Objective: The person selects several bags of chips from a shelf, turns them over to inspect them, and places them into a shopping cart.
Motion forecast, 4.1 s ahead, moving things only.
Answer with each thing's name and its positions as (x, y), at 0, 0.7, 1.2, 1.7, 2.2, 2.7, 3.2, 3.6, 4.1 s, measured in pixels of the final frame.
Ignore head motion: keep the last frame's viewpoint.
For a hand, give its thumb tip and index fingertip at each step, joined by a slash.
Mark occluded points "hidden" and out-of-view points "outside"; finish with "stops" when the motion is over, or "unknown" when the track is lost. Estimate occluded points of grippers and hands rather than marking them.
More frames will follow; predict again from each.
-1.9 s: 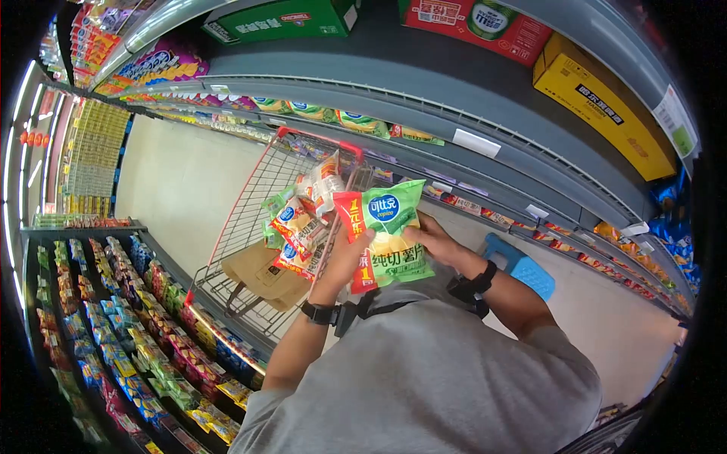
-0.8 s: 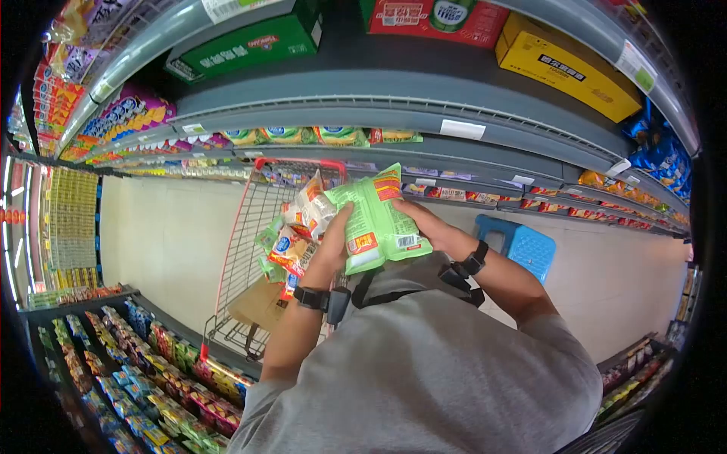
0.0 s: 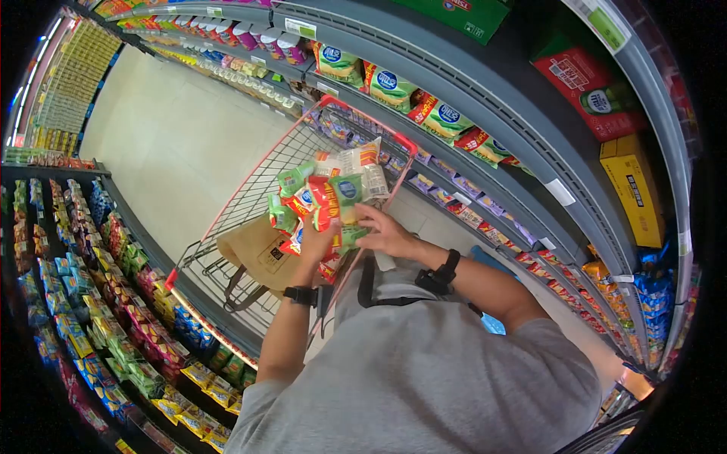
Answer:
green chip bag with red stripe: (338, 208) (335, 241) (346, 242) stops
green chip bag with red stripe: (483, 145) (483, 145) (491, 158) (495, 223) (494, 252) (433, 258) (416, 224) (392, 211) (410, 224)
left hand: (335, 222)/(323, 213) (311, 241)/(295, 233) (465, 347)/(475, 249) unknown
right hand: (359, 242)/(360, 204) (503, 152)/(511, 148) (511, 183)/(517, 173) (521, 252)/(527, 242) (537, 271)/(542, 259) (482, 261)/(480, 235) (434, 232)/(433, 211) (435, 233)/(443, 198) (441, 218)/(422, 210)

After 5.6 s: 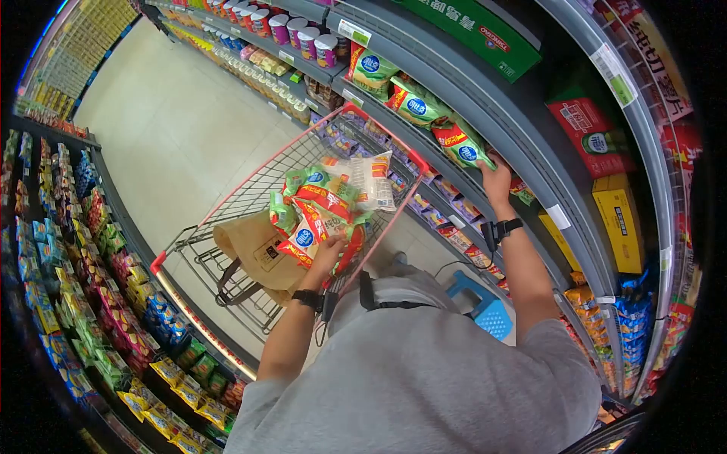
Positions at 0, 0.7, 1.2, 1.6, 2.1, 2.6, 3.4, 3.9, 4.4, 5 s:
green chip bag with red stripe: (325, 207) (319, 193) stops
green chip bag with red stripe: (461, 145) (448, 244) (461, 261) (475, 243) (470, 248) (485, 251) (489, 234) (451, 241) (382, 207) (368, 171)
left hand: (344, 239)/(346, 237) (450, 272)/(445, 221) (477, 266)/(470, 244) (490, 272)/(481, 245) (492, 244)/(485, 243) (509, 241)/(504, 247) (508, 249)/(506, 236) (472, 235)/(463, 235) (394, 204)/(377, 209) (398, 99)/(388, 80)
right hand: (480, 162)/(488, 154) (482, 251)/(485, 241) (498, 273)/(487, 252) (502, 264)/(507, 238) (520, 258)/(501, 247) (530, 265)/(512, 255) (505, 282)/(520, 259) (487, 256)/(481, 242) (428, 227)/(421, 215) (467, 229)/(464, 220)

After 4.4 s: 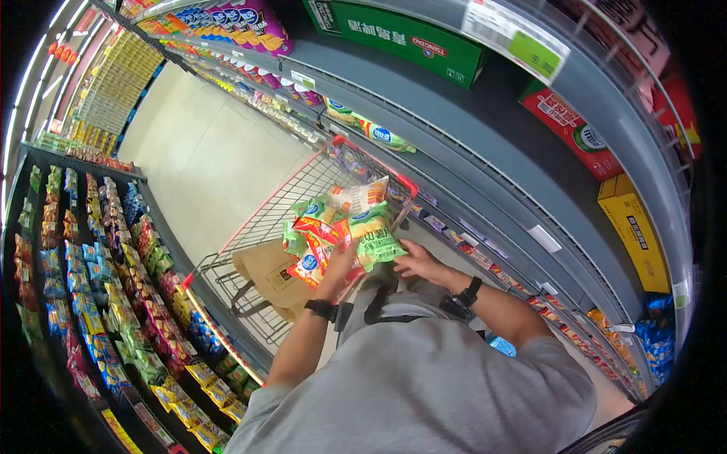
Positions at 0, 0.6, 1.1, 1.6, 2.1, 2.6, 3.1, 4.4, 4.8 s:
green chip bag with red stripe: (370, 235) (356, 200) stops
green chip bag with red stripe: (386, 136) (386, 136) (398, 152) (424, 252) (454, 279) (447, 265) (438, 272) (313, 227) (300, 252)
left hand: (358, 238)/(352, 240) (359, 134)/(350, 117) (373, 148)/(378, 138) (402, 213)/(401, 213) (456, 269)/(456, 251) (449, 285)/(440, 258) (432, 258)/(437, 256) (291, 234)/(300, 234) (282, 264)/(291, 265)
right hand: (395, 257)/(396, 245) (436, 258)/(439, 248) (453, 283)/(454, 274) (439, 275)/(457, 238) (473, 297)/(476, 268) (467, 286)/(471, 265) (470, 271)/(453, 264) (343, 186)/(363, 161) (339, 111)/(359, 95)

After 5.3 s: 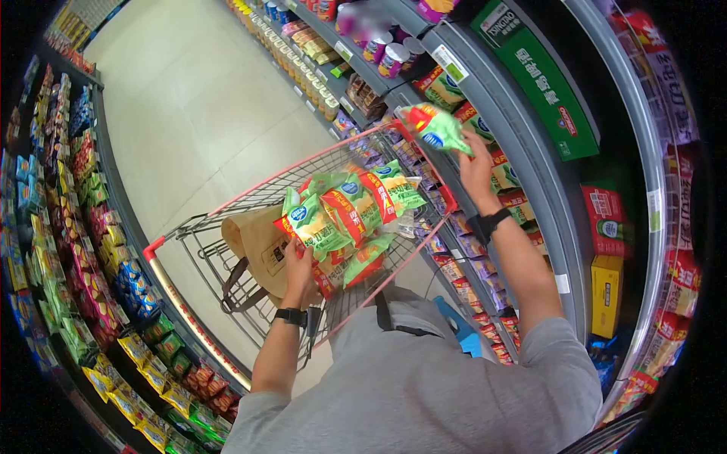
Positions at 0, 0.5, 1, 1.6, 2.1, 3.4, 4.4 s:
green chip bag with red stripe: (436, 128) (435, 275) (477, 325) (495, 317) (478, 317) (378, 152) (386, 146)
left hand: (311, 245)/(296, 237) (446, 289)/(445, 253) (509, 324)/(501, 322) (515, 342)/(516, 324) (508, 320)/(500, 319) (378, 166)/(370, 153) (289, 253)/(286, 250)
right hand: (461, 150)/(463, 140) (479, 281)/(480, 261) (515, 343)/(505, 330) (514, 362)/(526, 343) (521, 339)/(507, 327) (395, 417)/(374, 405) (371, 418)/(359, 425)

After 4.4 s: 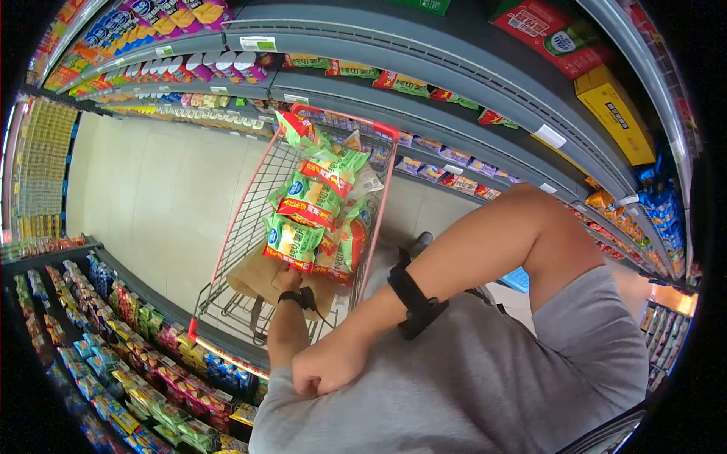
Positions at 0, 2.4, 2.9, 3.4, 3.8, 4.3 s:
pink and white chip bag with red stripe: hidden hidden (537, 294) (594, 305) (570, 293) (531, 276)

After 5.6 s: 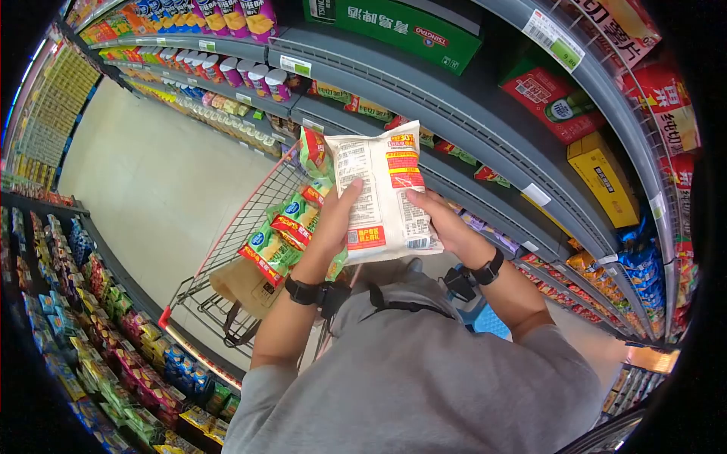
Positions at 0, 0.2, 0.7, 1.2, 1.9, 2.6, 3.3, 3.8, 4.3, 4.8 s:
green chip bag with red stripe: (295, 220) (295, 220) (295, 220) (295, 220) (295, 220) (295, 220) (302, 222) (300, 217) (292, 220) (377, 224)
pink and white chip bag with red stripe: (384, 195) (389, 188) (399, 171) (340, 112) (325, 0) (314, 2) (317, 7) stops
left hand: (359, 181)/(366, 178) (361, 171)/(372, 171) (366, 161)/(372, 157) (344, 129)/(321, 111) outside (282, 30)/(272, 21) (300, 237)/(293, 237) (305, 219)/(294, 226) (296, 226)/(279, 229) (385, 246)/(363, 225)
right hand: (409, 192)/(392, 190) (414, 179)/(393, 183) (419, 172)/(410, 161) (385, 170)/(389, 114) (338, 16)/outside (336, 26)/(342, 18) (430, 440)/(432, 390) (381, 451)/(392, 411) outside/(419, 445) (502, 306)/(507, 281)

